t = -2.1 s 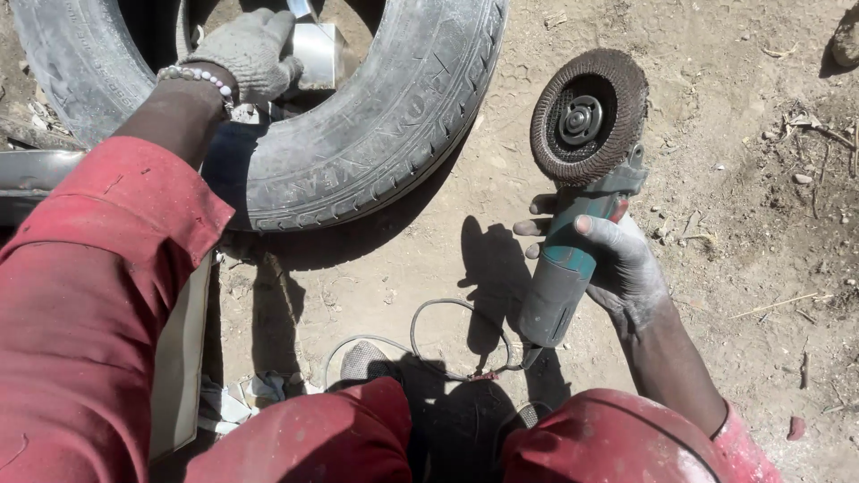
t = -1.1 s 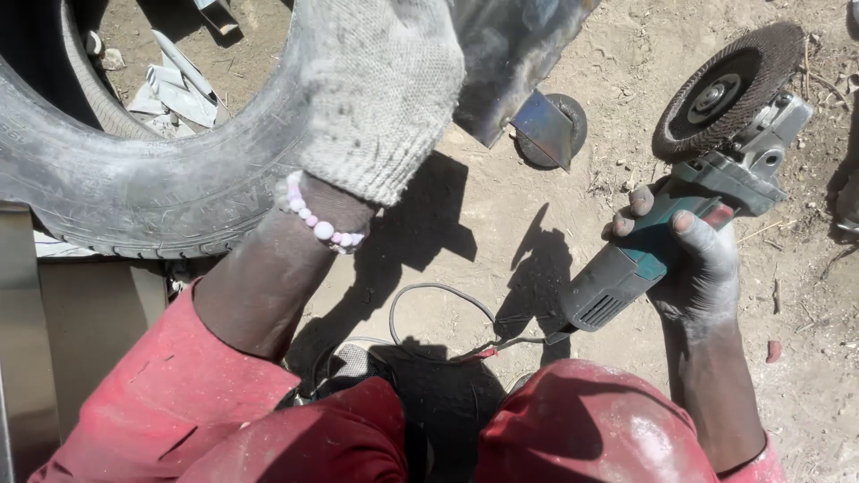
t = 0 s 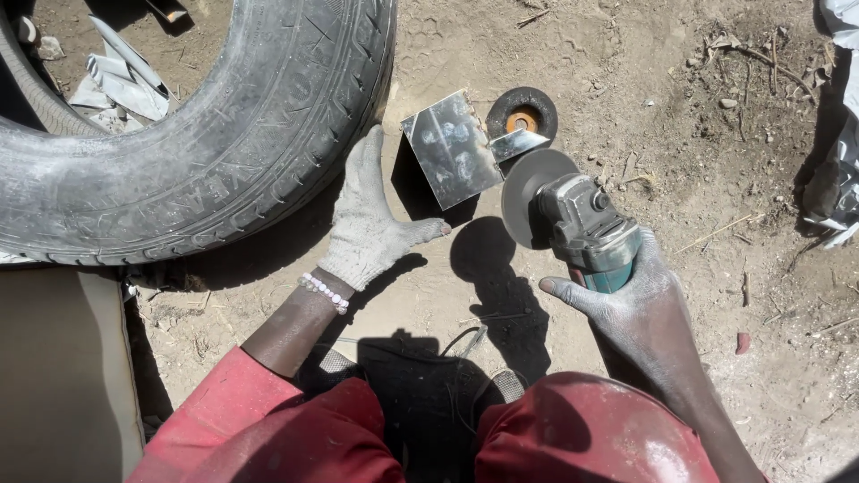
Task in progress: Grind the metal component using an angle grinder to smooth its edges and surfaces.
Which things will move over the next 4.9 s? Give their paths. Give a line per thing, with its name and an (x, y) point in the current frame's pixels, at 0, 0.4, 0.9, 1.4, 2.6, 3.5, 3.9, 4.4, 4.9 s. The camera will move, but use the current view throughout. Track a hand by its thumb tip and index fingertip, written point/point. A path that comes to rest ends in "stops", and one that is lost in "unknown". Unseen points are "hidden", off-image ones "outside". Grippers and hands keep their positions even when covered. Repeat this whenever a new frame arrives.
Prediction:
teal angle grinder: (593, 244) (551, 214) (525, 185) (528, 140) (535, 131) (546, 203) (544, 190) (551, 204) (549, 221)
left hand: (447, 221)/(381, 133) (456, 202)/(393, 108) (460, 206)/(395, 108) (460, 205)/(393, 106) (459, 201)/(396, 98) (456, 202)/(401, 99) (460, 201)/(404, 102) stops
right hand: (545, 285)/(604, 249) (520, 263)/(583, 215) (494, 231)/(554, 176) (492, 195)/(556, 138) (501, 191)/(559, 115) (511, 253)/(565, 197) (510, 245)/(572, 178) (518, 255)/(572, 206) (516, 271)/(572, 216)

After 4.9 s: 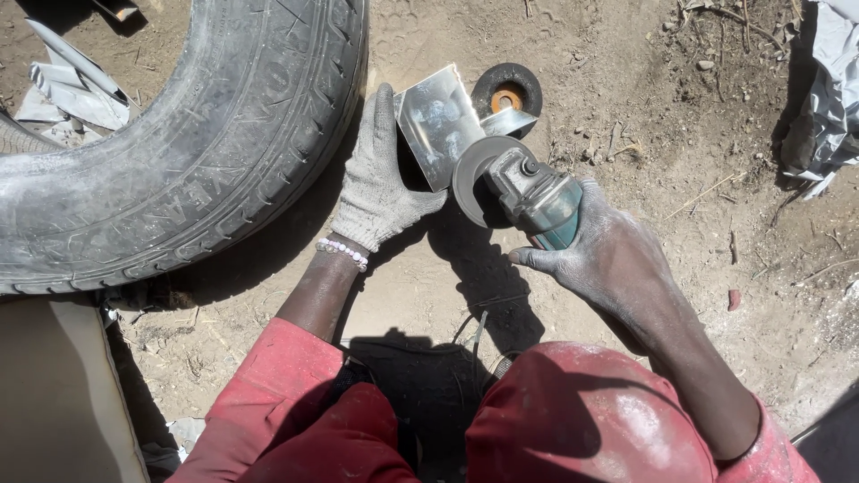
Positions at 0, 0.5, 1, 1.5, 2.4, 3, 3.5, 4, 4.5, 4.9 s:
teal angle grinder: (540, 204) (542, 204) (552, 219) (540, 197) (540, 188) (552, 226) (538, 179) (529, 115) (549, 166) (553, 178)
right hand: (512, 258)/(561, 197) (515, 257)/(565, 196) (521, 267)/(573, 212) (512, 255)/(559, 199) (511, 250)/(562, 186) (527, 278)/(567, 216) (510, 236)/(557, 180) (498, 181)/(541, 109) (513, 221)/(558, 164) (521, 236)/(561, 178)

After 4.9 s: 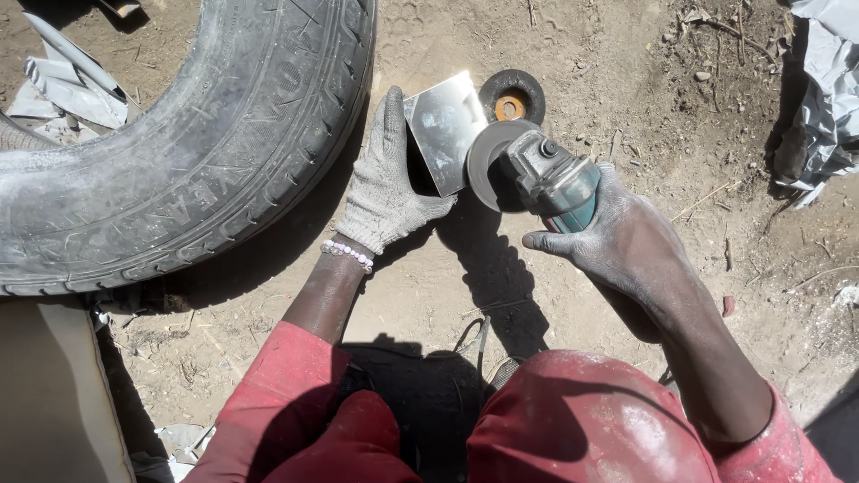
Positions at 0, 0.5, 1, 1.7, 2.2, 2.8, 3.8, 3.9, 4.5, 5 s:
teal angle grinder: (558, 185) (558, 216) (549, 201) (618, 228) (655, 217) (558, 251) (527, 218) (529, 216) (524, 227) (534, 233)
welded metal box with square tube: (444, 131) (448, 132) (443, 131) (445, 122) (450, 72) (471, 151) (455, 156) (456, 157) (452, 154) (497, 133)
left hand: (452, 197)/(391, 95) (453, 196)/(388, 92) (453, 193)/(388, 95) (425, 138)/(404, 133) (455, 146)/(448, 146) (452, 172)/(488, 93) (431, 141)/(498, 102) (428, 142)/(500, 101) (414, 226)/(421, 219) (495, 123)/(507, 81)
right hand: (527, 242)/(565, 185) (531, 265)/(585, 203) (519, 253)/(568, 193) (572, 272)/(599, 224) (596, 253)/(641, 209) (527, 296)/(568, 254) (501, 260)/(545, 217) (503, 257)/(547, 207) (491, 262)/(542, 240) (503, 271)/(553, 231)

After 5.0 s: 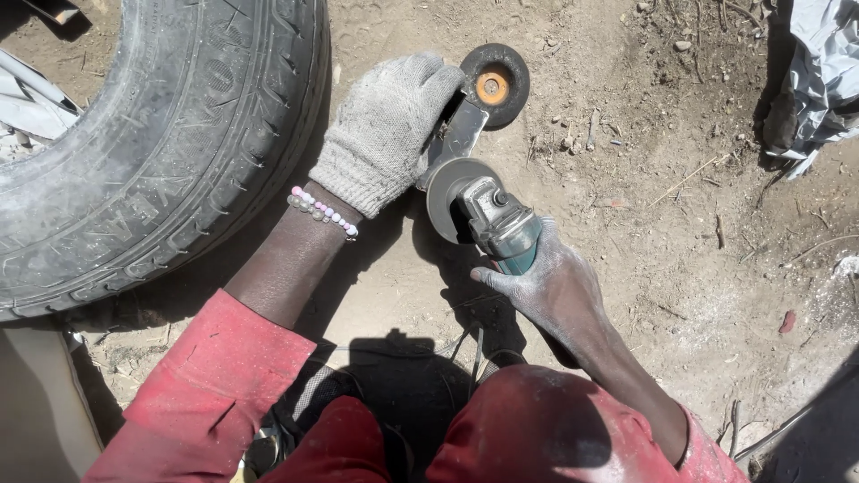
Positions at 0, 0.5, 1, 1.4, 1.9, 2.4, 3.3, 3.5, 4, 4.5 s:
teal angle grinder: (505, 231) (512, 198) (504, 268) (514, 214) (518, 217) (516, 180) (536, 133) (542, 163) (528, 169) (563, 248)
welded metal box with square tube: (454, 134) (452, 128) (439, 121) (445, 114) (443, 116) (439, 104) (432, 118) (436, 114) (431, 105) (430, 119)
left hand: (450, 125)/(458, 81) (451, 115)/(453, 88) (423, 110)/(423, 75) (426, 110)/(422, 76) (420, 111)/(421, 78) (418, 109)/(419, 74) (419, 105)/(419, 69) (417, 105)/(419, 70) (413, 103)/(415, 67) (429, 140)/(384, 97)
right hand: (475, 272)/(525, 227) (481, 250)/(533, 196) (471, 309)/(514, 258) (483, 260)/(532, 212) (491, 255)/(541, 206) (488, 234)/(547, 183) (493, 170)/(519, 125) (503, 196)/(519, 157) (487, 206)/(514, 157) (507, 275)/(560, 247)

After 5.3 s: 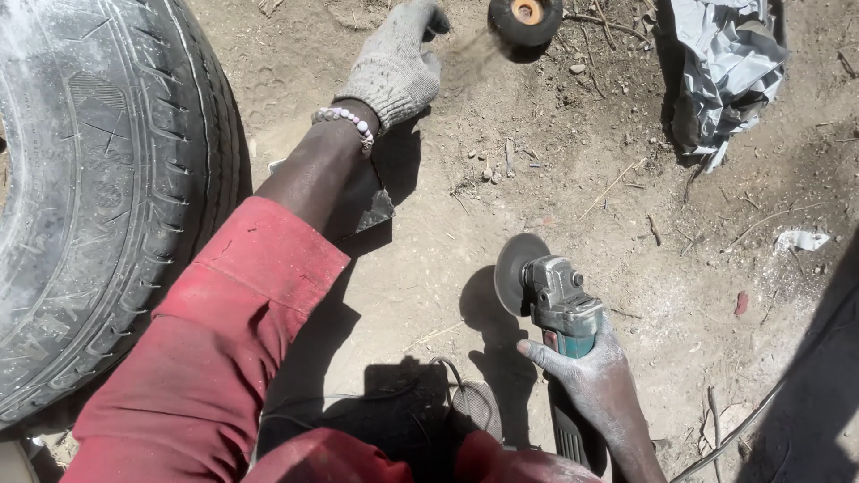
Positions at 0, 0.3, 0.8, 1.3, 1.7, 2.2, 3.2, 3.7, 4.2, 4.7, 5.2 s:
teal angle grinder: (566, 319) (537, 297) (451, 233) (453, 226) (443, 202) (447, 199) (451, 173) (481, 301) (466, 242) (477, 254) (469, 221)
welded metal box with square tube: (360, 201) (360, 201) (333, 186) (327, 185) (323, 188) (324, 188) (333, 178) (326, 181) (325, 181) (324, 176) (325, 172)
black disc with orange hub: (525, 16) (587, 25) stops
left hand: (425, 62)/(445, 36) (367, 148)/(361, 97) (334, 212)/(338, 167) (330, 213)/(323, 185) (335, 210)/(324, 182) (340, 209)/(329, 180) (336, 202)/(325, 164) (332, 201)/(320, 167) (334, 200)/(320, 166) (328, 203)/(311, 166) (330, 205)/(311, 168)
right hand: (522, 346)/(556, 321) (494, 336)/(535, 300) (427, 284)/(464, 218) (433, 273)/(480, 205) (422, 250)/(468, 199) (395, 241)/(447, 186) (402, 199)/(438, 178) (429, 324)/(460, 288) (408, 253)/(442, 228) (423, 258)/(456, 244) (424, 229)/(452, 215)

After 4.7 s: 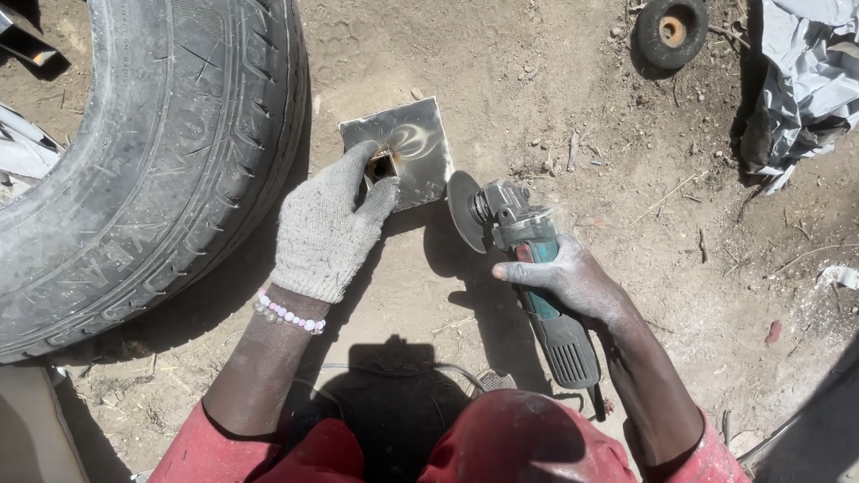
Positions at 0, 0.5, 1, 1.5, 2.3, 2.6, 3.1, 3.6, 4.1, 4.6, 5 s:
teal angle grinder: (530, 255) (525, 220) (508, 194) (505, 155) (501, 147) (521, 243) (491, 255) (475, 258) (472, 254) (469, 277) (526, 294)
right hand: (477, 252)/(508, 241) (480, 222)/(506, 212) (446, 240)/(501, 200) (455, 199)/(518, 161) (444, 195)/(511, 151) (465, 284)/(512, 246) (457, 296)/(511, 269) (451, 297)/(503, 269) (453, 293)/(501, 261) (448, 323)/(492, 278) (495, 334)/(539, 292)

